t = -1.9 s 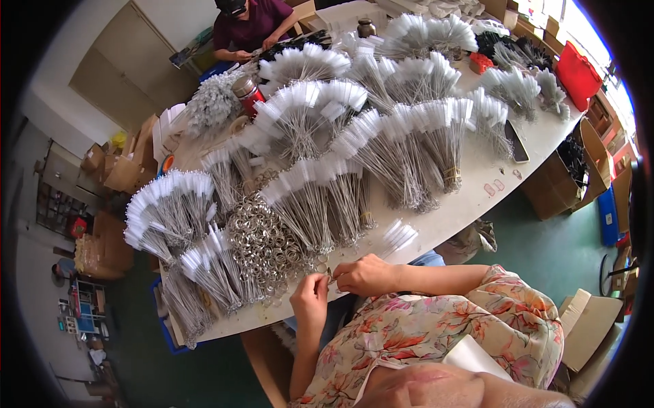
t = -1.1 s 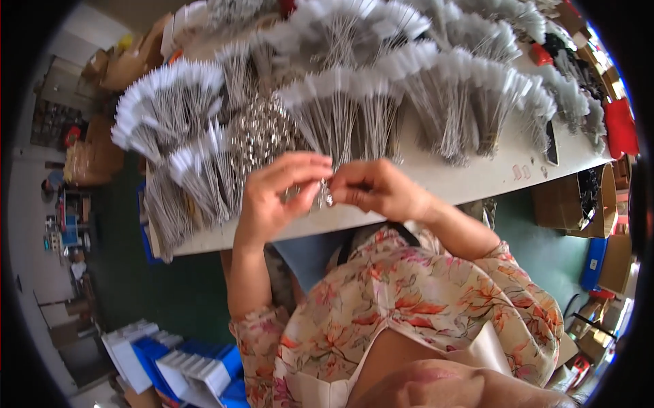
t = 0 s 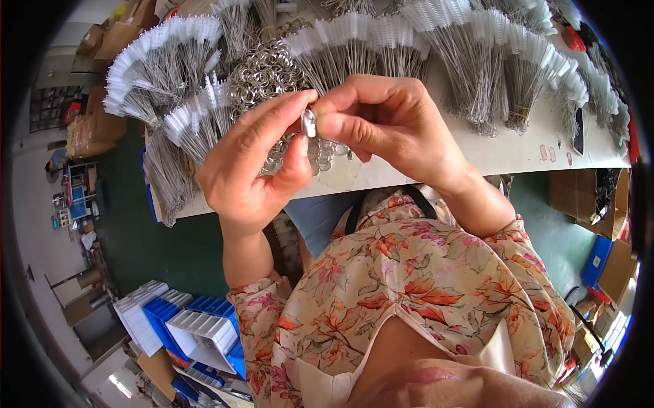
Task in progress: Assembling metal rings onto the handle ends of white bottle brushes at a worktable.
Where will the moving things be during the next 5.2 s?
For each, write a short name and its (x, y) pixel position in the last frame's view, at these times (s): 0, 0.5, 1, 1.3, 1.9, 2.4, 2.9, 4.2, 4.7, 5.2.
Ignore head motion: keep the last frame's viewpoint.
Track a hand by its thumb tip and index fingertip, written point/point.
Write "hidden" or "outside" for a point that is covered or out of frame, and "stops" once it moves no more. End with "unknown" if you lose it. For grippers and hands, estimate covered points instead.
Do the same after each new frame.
bunch of white bottle brushes: (311, 129) (320, 147) (293, 165) (244, 198) (255, 254) (259, 221) hidden hidden hidden hidden
metal ring: (308, 118) (292, 122) (258, 150) (201, 190) (277, 221) hidden hidden hidden hidden hidden
bunch of white bottle brushes: hidden hidden hidden hidden hidden hidden hidden (154, 3) (198, 94) (210, 118)
left hand: (301, 125)/(300, 91) (281, 113)/(284, 99) (237, 150)/(247, 142) (186, 198)/(197, 185) (272, 221)/(272, 221) (274, 246)/(278, 244) (184, 60)/(179, 62) (190, 15)/(189, 12) (204, 120)/(214, 112) (216, 158)/(231, 157)
right hand: (328, 123)/(322, 124) (324, 126)/(319, 125) (276, 158)/(273, 150) (237, 202)/(234, 189) (328, 180)/(324, 175) (328, 171)/(325, 166) (377, 26)/(372, 22) outside unknown

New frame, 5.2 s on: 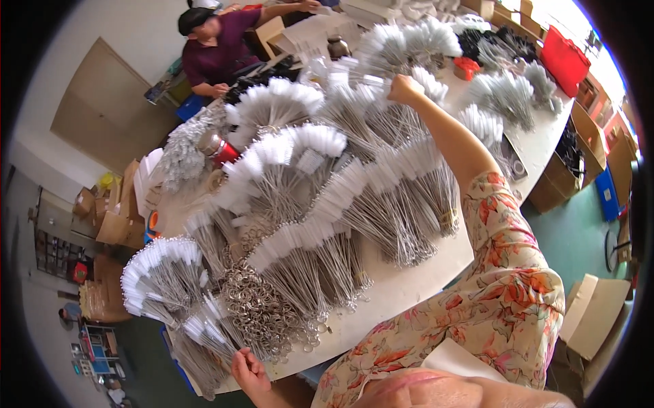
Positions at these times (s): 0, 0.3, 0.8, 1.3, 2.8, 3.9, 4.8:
bunch of white bottle brushes: (219, 326) (218, 310) (265, 336) hidden (299, 332) (275, 336) (287, 350)
metal ring: hidden hidden hidden hidden (281, 326) (271, 343) (282, 356)
left hand: (235, 354)/(244, 350) (238, 328)/(248, 324) (276, 299)/(268, 296) (292, 340)/(237, 320) (274, 327)/(274, 324) (272, 348)/(259, 340) (281, 359)/(268, 350)
right hand: (390, 96)/(395, 91) (361, 68)/(358, 69) (297, 299)/(280, 287) (299, 312)/(297, 314) (297, 332)/(297, 330) (275, 341)/(278, 344) (287, 356)/(291, 355)

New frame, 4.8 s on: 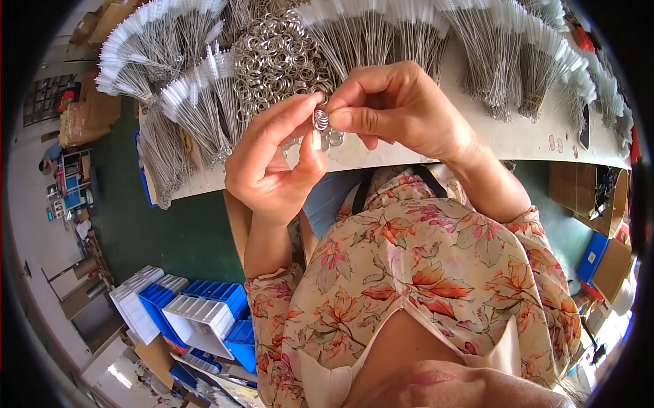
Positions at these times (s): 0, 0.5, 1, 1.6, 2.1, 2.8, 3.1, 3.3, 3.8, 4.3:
bunch of white bottle brushes: (322, 121) (318, 125) (432, 134) (421, 133) stops
metal ring: (318, 122) (315, 129) (356, 142) (353, 158) (353, 158) (353, 158) (353, 158) (353, 158) (353, 158) hidden
bunch of white bottle brushes: hidden hidden hidden hidden hidden (591, 71) (575, 66) (574, 60) (540, 41) (383, 142)
left hand: (311, 127)/(303, 98) (314, 133)/(308, 102) (280, 113)/(282, 100) (219, 85)/(214, 89) (175, 136)/(171, 142) (139, 148)/(142, 145) (148, 137)/(156, 129) (183, 108)/(197, 101) (410, 71)/(418, 54) (393, 98)/(393, 85)
right hand: (334, 119)/(334, 125) (335, 129)/(331, 126) (370, 147)/(366, 144) (346, 21)/(359, 19) (498, 24)/(500, 25) (579, 59)/(569, 58) (580, 72)/(580, 75) (568, 69)/(572, 75) (538, 56)/(511, 36) (411, 38)/(386, 47)

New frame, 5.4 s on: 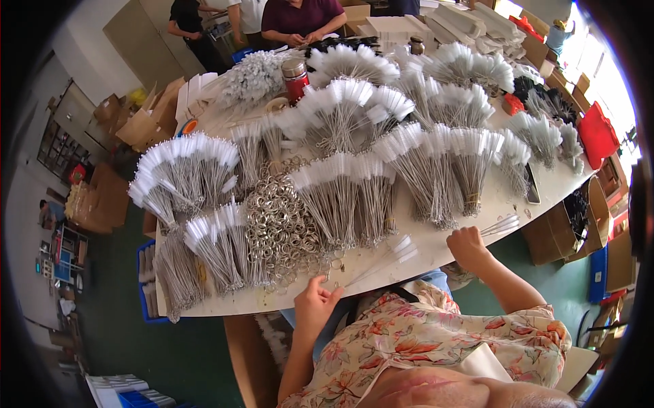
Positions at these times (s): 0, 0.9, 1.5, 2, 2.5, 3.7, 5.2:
bunch of white bottle brushes: (386, 259) (396, 260) (339, 268) (332, 261) (324, 261) (272, 285) hidden
metal ring: (336, 287) (330, 277) (334, 263) (324, 254) (320, 250) (266, 256) hidden
bunch of white bottle brushes: (490, 230) (386, 267) (344, 274) (335, 248) (323, 260) (272, 284) hidden
left hand: (339, 287)/(326, 281) (325, 274)/(324, 268) (328, 263)/(333, 251) (325, 258)/(320, 236) (314, 252)/(316, 235) (245, 263)/(258, 257) (173, 187)/(167, 189)
right hand: (448, 245)/(449, 246) (344, 288)/(343, 283) (347, 272)/(346, 276) (342, 248)/(335, 254) (331, 258)/(330, 259) (277, 278)/(274, 269) (357, 176)/(353, 174)

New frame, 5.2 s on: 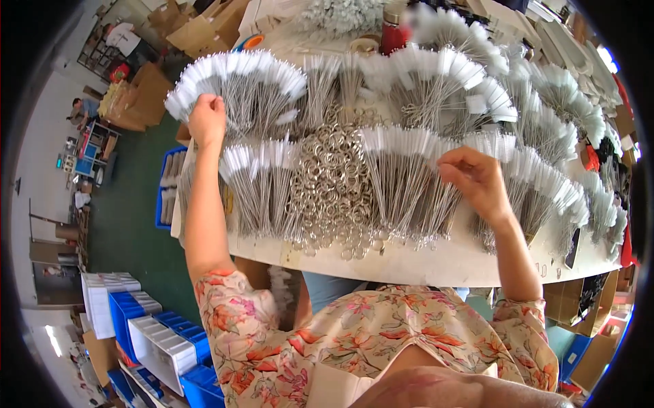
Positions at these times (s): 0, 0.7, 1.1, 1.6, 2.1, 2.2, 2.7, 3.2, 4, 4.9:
bunch of white bottle brushes: hidden (203, 109) (300, 75) (296, 80) (284, 72) (286, 74) (261, 134) (361, 138) hidden (497, 257)
left hand: (221, 102)/(213, 103) (212, 113)/(208, 117) (303, 81)/(288, 84) (293, 94)/(282, 100) (285, 83)/(280, 87) (286, 84)/(285, 87) (256, 156)/(266, 157) (384, 173)/(394, 167) (409, 252)/(412, 245) (360, 263)/(363, 254)
right hand: (444, 168)/(440, 163) (430, 80)/(431, 79) (512, 32)/(504, 36) (508, 103)/(508, 102) (507, 103)/(508, 101) (514, 98)/(514, 98) (548, 133)/(556, 134) (555, 84)/(542, 88) (462, 231)/(458, 230) (433, 265)/(435, 262)

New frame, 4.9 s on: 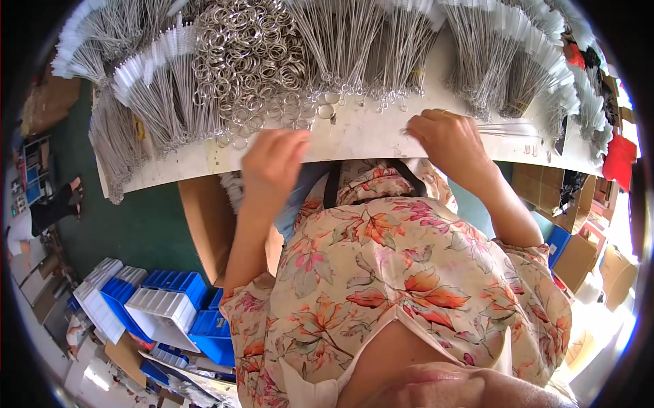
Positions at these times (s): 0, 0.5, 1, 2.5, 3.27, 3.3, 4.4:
bunch of white bottle brushes: (490, 130) (314, 132) (451, 118) (390, 135) stops
metal ring: hidden (309, 120) (332, 146) (332, 139) stops
left hand: (309, 149)/(309, 136) (296, 116)/(298, 111) (332, 149)/(339, 125) (162, 87)/(156, 96) (119, 134)/(116, 138) (118, 133)/(114, 137) (176, 56)/(192, 51)
right hand: (409, 138)/(412, 134) (332, 131)/(326, 132) (359, 161)/(351, 152) (366, 64)/(363, 54) (341, 6)/(352, 2) (344, 3)/outside (592, 94)/(585, 90)

